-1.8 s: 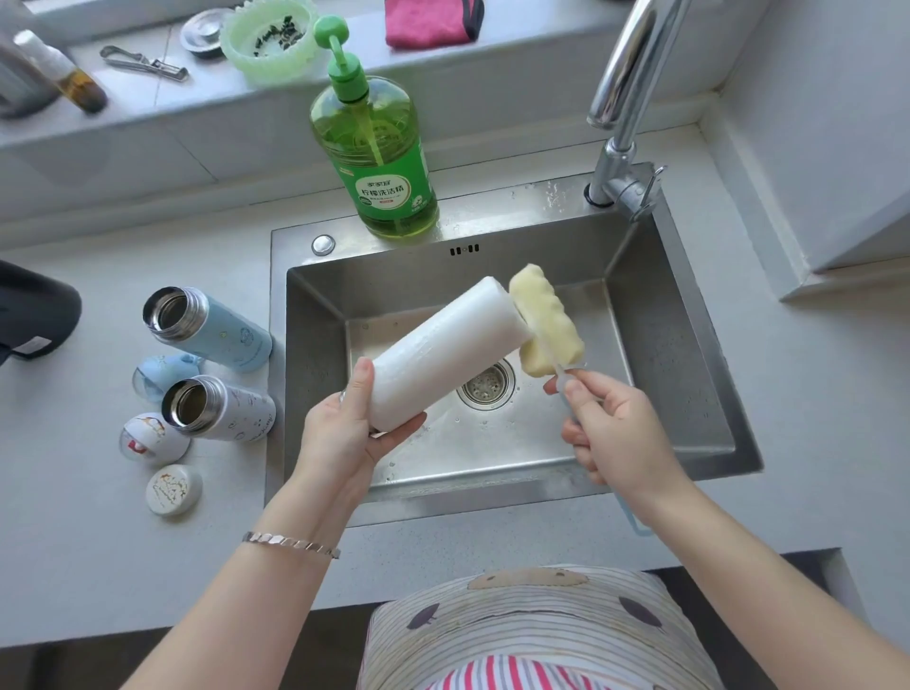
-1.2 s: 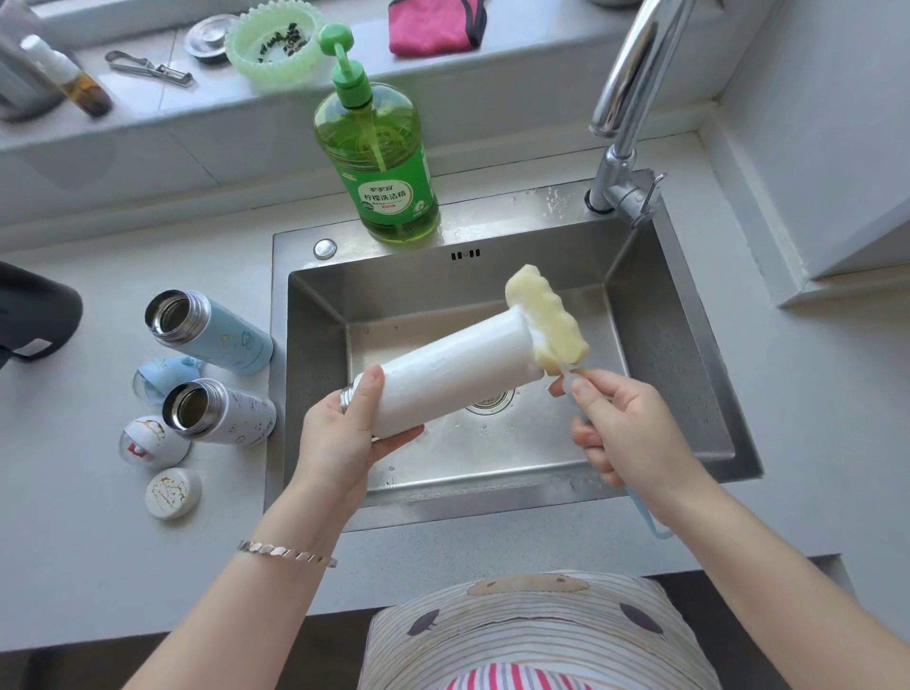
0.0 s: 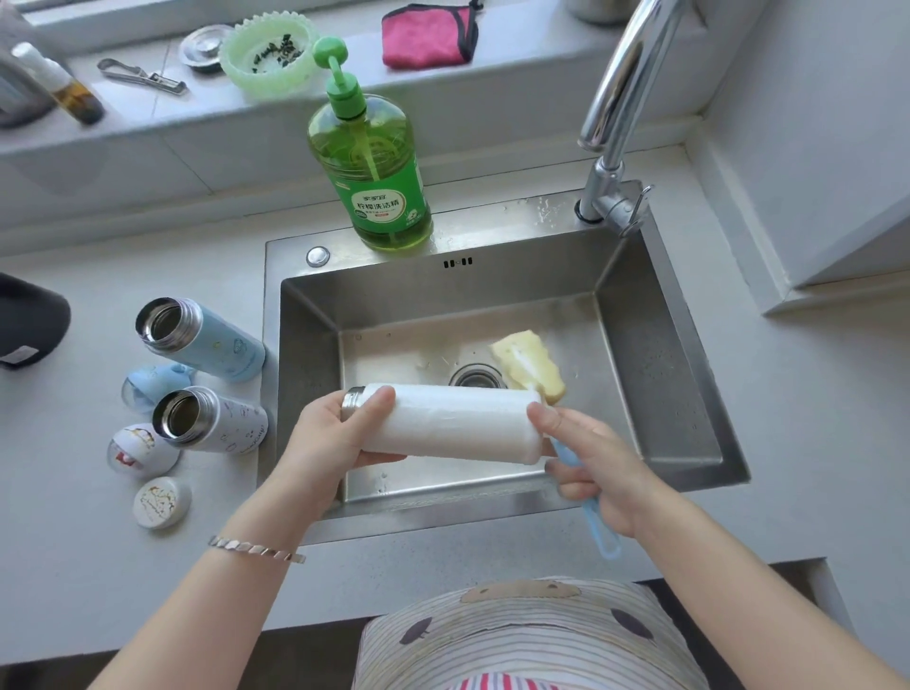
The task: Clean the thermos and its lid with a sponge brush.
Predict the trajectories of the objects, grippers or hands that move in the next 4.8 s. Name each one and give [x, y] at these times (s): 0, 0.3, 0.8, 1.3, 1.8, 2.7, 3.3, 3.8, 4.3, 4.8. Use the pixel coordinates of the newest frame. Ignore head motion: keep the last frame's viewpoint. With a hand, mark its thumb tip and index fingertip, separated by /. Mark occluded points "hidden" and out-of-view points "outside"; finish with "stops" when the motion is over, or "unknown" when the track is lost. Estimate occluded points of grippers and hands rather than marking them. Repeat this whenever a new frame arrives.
plain white thermos: [448, 423] [457, 389] [409, 415] [392, 449] [405, 428] [376, 425] [382, 430] [405, 442] [414, 442] [387, 442]
yellow sponge brush with blue handle: [540, 394] [552, 388] [564, 390] [520, 405] [532, 401] [528, 427] [527, 396] [494, 409] [507, 402] [543, 417]
left hand: [391, 389]/[392, 402] [392, 349]/[328, 328] [448, 368]/[411, 358] [463, 437]/[435, 374] [458, 448]/[441, 349] [411, 477]/[405, 376] [418, 450]/[429, 374] [453, 401]/[418, 369] [464, 424]/[429, 372] [425, 471]/[417, 386]
right hand: [527, 411]/[514, 418] [526, 411]/[511, 410] [567, 397]/[551, 418] [534, 421]/[515, 406] [550, 423]/[532, 408] [547, 421]/[537, 437] [538, 394]/[540, 427] [502, 417]/[484, 444] [513, 406]/[494, 432] [550, 420]/[543, 451]

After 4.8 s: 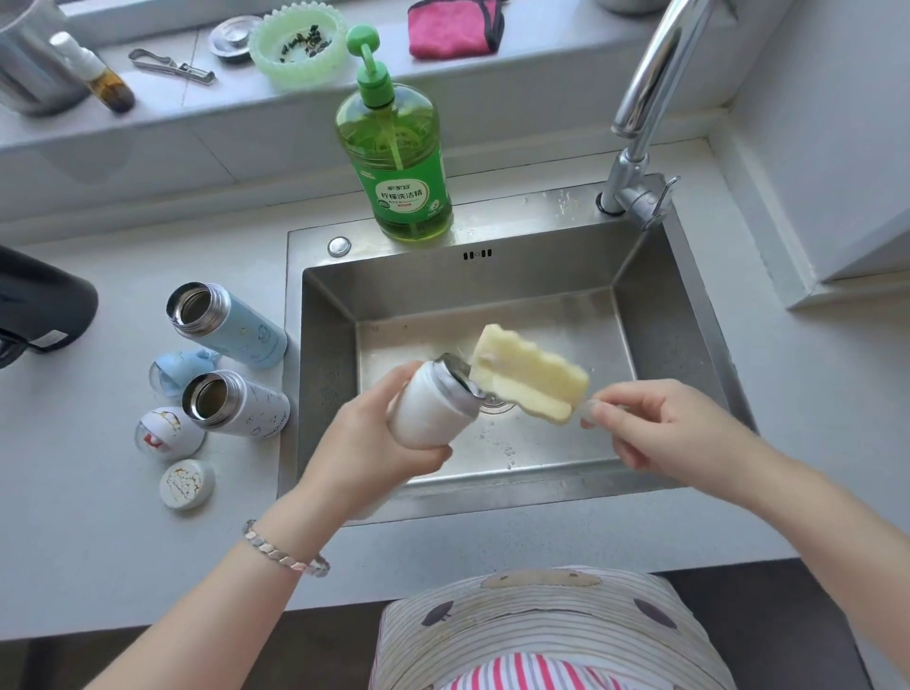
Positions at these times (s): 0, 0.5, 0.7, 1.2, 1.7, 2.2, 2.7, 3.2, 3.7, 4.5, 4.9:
plain white thermos: [415, 424] [431, 442] [424, 427] [440, 438] [411, 410] [446, 430] [466, 443] [436, 423] [459, 435] [446, 441] [440, 439]
yellow sponge brush with blue handle: [573, 401] [551, 387] [543, 409] [559, 366] [543, 399] [517, 402] [537, 415] [495, 389] [509, 401] [490, 410] [504, 419]
left hand: [452, 453]/[446, 369] [449, 482]/[452, 381] [447, 468]/[447, 373] [470, 483]/[473, 390] [448, 460]/[440, 365] [489, 494]/[468, 379] [497, 495]/[493, 401] [472, 468]/[452, 381] [502, 481]/[478, 381] [485, 492]/[465, 395] [471, 492]/[461, 398]
right hand: [580, 403]/[573, 435] [548, 361]/[561, 377] [538, 385]/[545, 385] [555, 349]/[581, 371] [534, 392]/[568, 418] [513, 393]/[553, 415] [507, 420]/[515, 443] [538, 364]/[554, 377] [532, 335]/[537, 375] [518, 358]/[514, 390] [545, 332]/[545, 387]

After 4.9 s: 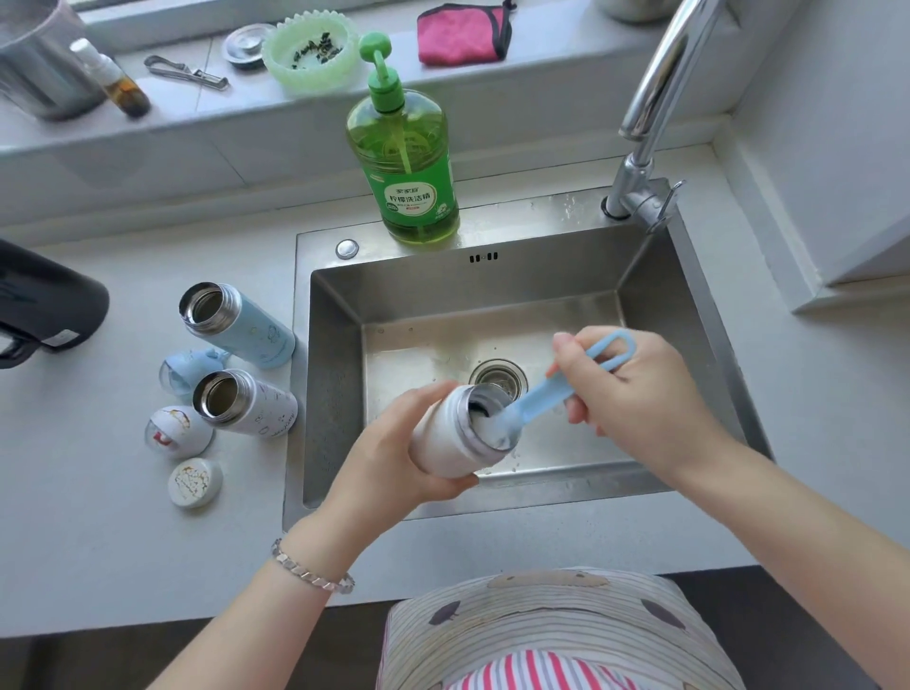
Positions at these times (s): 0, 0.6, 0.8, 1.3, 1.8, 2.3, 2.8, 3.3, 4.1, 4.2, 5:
plain white thermos: [449, 437] [462, 450] [470, 449] [473, 437] [462, 422] [452, 413] [425, 405] [426, 414] [400, 334] [400, 338] [391, 351]
yellow sponge brush with blue handle: [515, 415] [505, 436] [504, 423] [513, 402] [505, 413] [494, 388] [493, 365] [489, 386] [499, 318] [494, 315] [476, 387]
left hand: [480, 489]/[471, 395] [503, 496]/[484, 402] [514, 494]/[500, 387] [505, 484]/[493, 386] [499, 462]/[477, 369] [473, 455]/[461, 362] [460, 443]/[433, 354] [448, 448]/[434, 371] [417, 346]/[394, 324] [420, 347]/[400, 327] [241, 478]/[191, 469]
right hand: [555, 329]/[555, 383] [532, 366]/[533, 416] [488, 383]/[495, 417] [525, 341]/[512, 390] [517, 386]/[511, 399] [510, 359]/[507, 386] [582, 308]/[571, 329] [559, 346]/[554, 366] [545, 318]/[539, 321] [542, 318]/[536, 320] [547, 446]/[538, 422]

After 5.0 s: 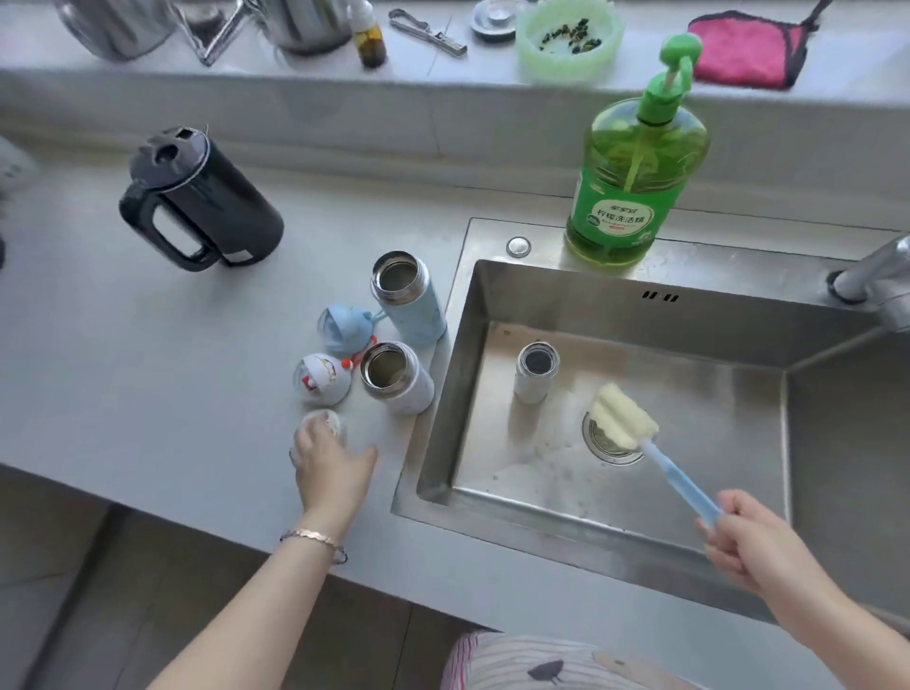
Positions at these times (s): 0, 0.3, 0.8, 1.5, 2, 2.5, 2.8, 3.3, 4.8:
yellow sponge brush with blue handle: [650, 448] [648, 453] [686, 465] [758, 515] [755, 516] [799, 506] [847, 521] [755, 517] [779, 512]
round white thermos lid: [323, 425] [326, 429] [555, 475] [657, 456] [665, 438] [674, 436] [696, 445] [672, 438] [672, 428]
left hand: [370, 447]/[327, 422] [351, 439]/[310, 431] [587, 502]/[552, 439] [715, 510]/[687, 446] [703, 492]/[692, 414] [704, 494]/[684, 393] [734, 485]/[680, 395] [689, 455]/[718, 423] [689, 449]/[667, 395]
right hand: [724, 547]/[730, 521] [728, 564]/[728, 535] [732, 541]/[702, 519] [803, 584]/[773, 518] [823, 600]/[797, 515] [847, 584]/[818, 513] [872, 594]/[868, 563] [796, 592]/[793, 542] [790, 573]/[801, 528]

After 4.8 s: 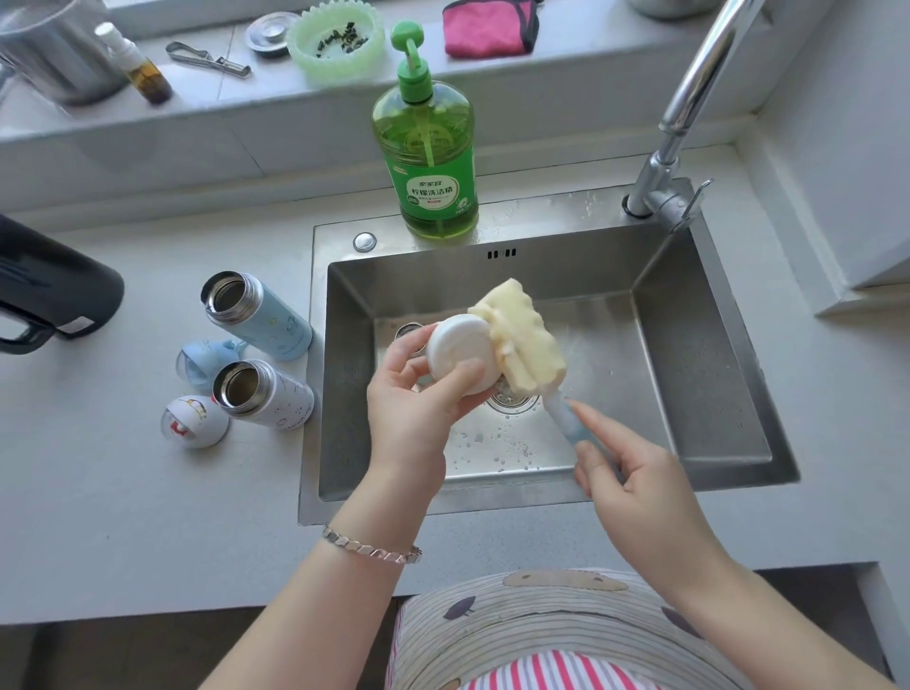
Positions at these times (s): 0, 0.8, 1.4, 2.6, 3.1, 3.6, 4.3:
yellow sponge brush with blue handle: [549, 391] [537, 422] [534, 411] [571, 420] [564, 402] [552, 423] [568, 404]
round white thermos lid: [464, 353] [449, 359] [456, 354] [454, 382] [474, 391] [461, 384] [478, 390]
left hand: [483, 366]/[454, 327] [459, 350]/[437, 329] [457, 353]/[440, 337] [499, 427]/[450, 331] [518, 437]/[475, 354] [506, 425]/[462, 345] [513, 433]/[478, 338]
right hand: [577, 438]/[552, 396] [570, 480]/[548, 437] [574, 461]/[548, 409] [614, 464]/[582, 428] [611, 438]/[579, 388] [579, 456]/[554, 417] [589, 450]/[583, 432]

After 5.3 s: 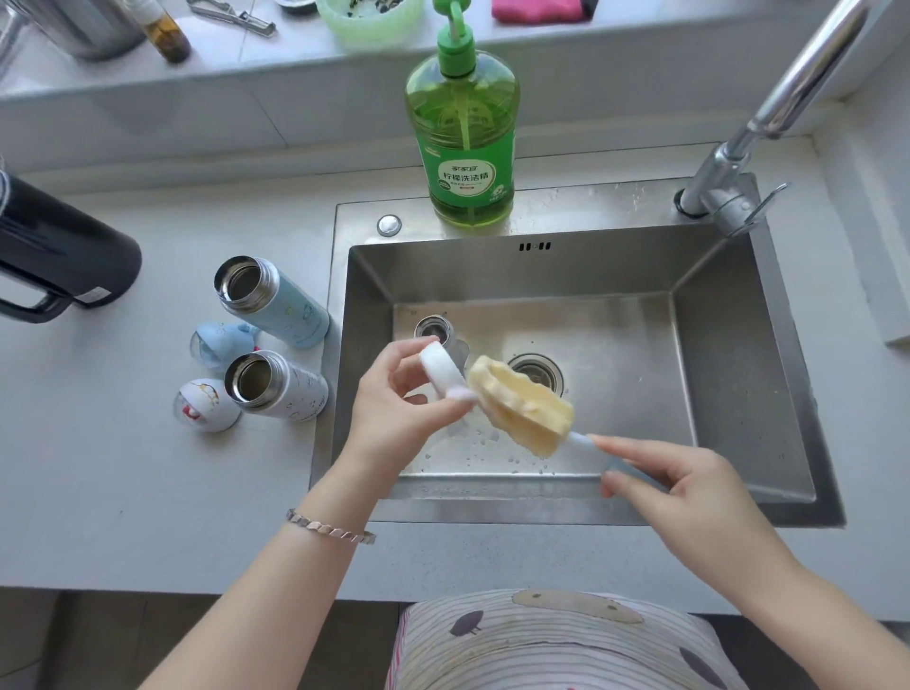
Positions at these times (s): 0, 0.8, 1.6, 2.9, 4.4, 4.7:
yellow sponge brush with blue handle: [567, 434] [558, 373] [556, 424] [566, 439] [673, 391] [677, 374]
round white thermos lid: [445, 373] [434, 329] stops
white cartoon-patterned thermos: [280, 386] [280, 386] [286, 397] [530, 385] [586, 461] [596, 434]
left hand: [479, 404]/[444, 344] [450, 344]/[425, 296] [285, 391]/[268, 412] [505, 406]/[519, 401] [524, 420]/[552, 437] [542, 452]/[569, 445]
right hand: [596, 476]/[579, 451] [576, 406]/[562, 373] [586, 445]/[575, 482] [596, 470]/[573, 437] [639, 500]/[632, 419] [670, 385]/[625, 407]

